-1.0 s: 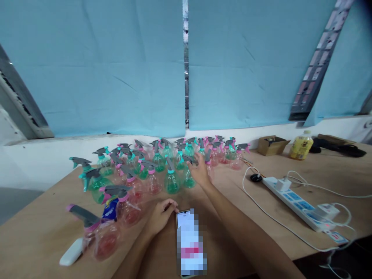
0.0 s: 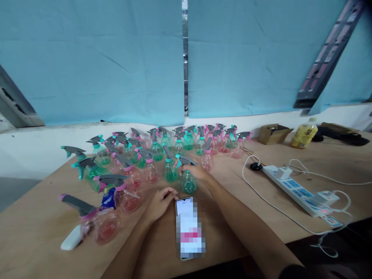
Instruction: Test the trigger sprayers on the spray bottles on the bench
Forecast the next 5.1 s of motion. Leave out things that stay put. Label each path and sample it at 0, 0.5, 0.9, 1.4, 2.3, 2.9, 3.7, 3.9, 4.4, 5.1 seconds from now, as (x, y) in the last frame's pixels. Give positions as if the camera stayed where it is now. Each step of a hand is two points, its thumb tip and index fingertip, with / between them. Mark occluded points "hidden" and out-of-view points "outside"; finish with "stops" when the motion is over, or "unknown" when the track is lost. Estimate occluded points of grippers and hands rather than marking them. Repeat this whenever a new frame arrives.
green spray bottle with teal collar: (188, 179) (187, 180) (188, 179) (186, 181) (192, 167) (188, 160) (185, 152) stops
pink spray bottle with grey head: (207, 160) (207, 160) (207, 160) (207, 160) (207, 160) (207, 160) (208, 161) (212, 168) (191, 179) (184, 177)
right hand: (182, 167)/(175, 165) (181, 169)/(175, 169) (181, 169)/(175, 169) (180, 169)/(174, 170) (189, 159)/(189, 150) (182, 152)/(188, 143) (205, 152)/(210, 140) (208, 158)/(206, 153) (184, 171)/(176, 170) (178, 171)/(173, 170)

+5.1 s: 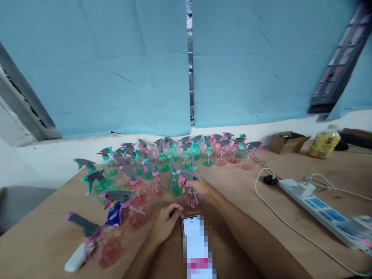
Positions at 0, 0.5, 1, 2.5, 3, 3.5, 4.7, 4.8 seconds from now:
pink spray bottle with grey head: (192, 194) (192, 195) (191, 195) (215, 179) stops
pink spray bottle with grey head: (105, 242) (105, 242) (105, 242) (105, 242) (131, 237) (163, 231) (191, 195) (191, 195)
right hand: (186, 185)/(181, 185) (186, 185)/(180, 186) (185, 186)/(179, 186) (217, 171)/(226, 157) (236, 176)/(246, 158) (162, 247)/(146, 209) (186, 186)/(179, 187) (186, 186)/(179, 187)

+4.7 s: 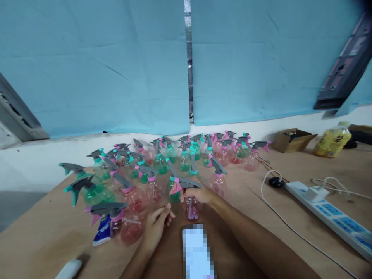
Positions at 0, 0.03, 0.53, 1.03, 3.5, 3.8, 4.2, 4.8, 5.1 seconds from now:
pink spray bottle with grey head: (191, 204) (191, 204) (191, 204) (190, 204) (101, 278) stops
pink spray bottle with grey head: (126, 226) (126, 226) (126, 226) (126, 226) (121, 220) (178, 197) (192, 203) stops
left hand: (170, 205)/(173, 219) (170, 205)/(173, 219) (172, 206)/(174, 220) (169, 209)/(164, 220) (183, 217)/(185, 217) (183, 216)/(182, 221) (171, 205)/(170, 214) (171, 205)/(171, 209) (173, 205)/(173, 209)
right hand: (186, 195)/(178, 196) (185, 195)/(178, 196) (186, 195)/(179, 196) (185, 194)/(177, 196) (123, 202)/(122, 196) (183, 161)/(183, 161) (187, 184)/(184, 179) (182, 194)/(176, 190) (184, 197)/(178, 197)

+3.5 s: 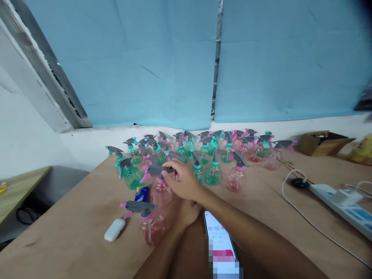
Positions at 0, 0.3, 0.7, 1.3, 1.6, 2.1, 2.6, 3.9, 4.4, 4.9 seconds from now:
pink spray bottle with grey head: (161, 188) (205, 177) (213, 187) (213, 187) (213, 188) (212, 189) (211, 190) (178, 184) (158, 202) (158, 202)
left hand: (205, 198)/(206, 199) (206, 196)/(204, 201) (196, 186)/(194, 194) (195, 186)/(194, 190) (197, 187)/(196, 191) (199, 188)/(197, 193) (200, 189)/(199, 194) unknown
right hand: (165, 173)/(164, 169) (215, 146)/(213, 147) (212, 169)/(209, 165) (207, 177)/(202, 173) (209, 179)/(204, 178) (209, 179)/(204, 179) (208, 180)/(201, 177) (178, 167)/(176, 164) (149, 191)/(151, 188) (158, 163)/(160, 158)

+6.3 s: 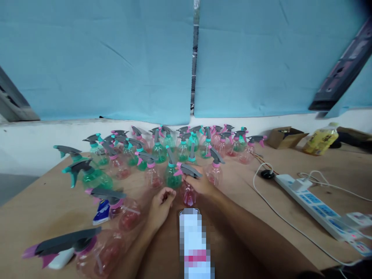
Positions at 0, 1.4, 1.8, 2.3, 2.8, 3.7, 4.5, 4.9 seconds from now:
pink spray bottle with grey head: (189, 191) (189, 191) (189, 191) (188, 191) (170, 172) (128, 183) stops
pink spray bottle with grey head: (153, 174) (153, 174) (153, 174) (153, 174) (153, 174) (153, 174) (146, 163) (187, 180)
left hand: (175, 192)/(174, 197) (177, 192)/(177, 197) (177, 192)/(177, 198) (177, 193)/(177, 199) (175, 194)/(175, 199) (171, 200)/(173, 194) (174, 193)/(175, 198) (175, 193)/(176, 198)
right hand: (184, 177)/(181, 177) (185, 183)/(175, 182) (184, 183)/(174, 181) (181, 182)/(176, 176) (166, 152)/(164, 151) (116, 175)/(122, 172) (144, 147)/(144, 144) (184, 158)/(182, 148)

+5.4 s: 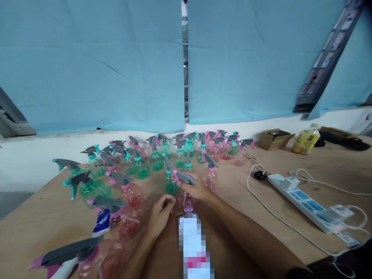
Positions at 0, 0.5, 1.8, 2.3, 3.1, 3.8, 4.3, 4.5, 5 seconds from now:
green spray bottle with teal collar: (170, 180) (170, 180) (170, 180) (170, 180) (170, 180) (170, 180) (169, 180) (172, 183) (179, 188)
pink spray bottle with grey head: (186, 195) (188, 196) (188, 197) (187, 197) (149, 180) stops
left hand: (175, 198)/(175, 204) (176, 199)/(176, 205) (175, 200)/(170, 216) stops
right hand: (179, 183)/(174, 180) (184, 188)/(175, 187) (183, 189)/(176, 190) (179, 188)/(174, 181) (141, 163)/(147, 166) (143, 163)/(145, 155) (164, 172)/(166, 155) (166, 174)/(165, 162) (173, 180)/(165, 179)

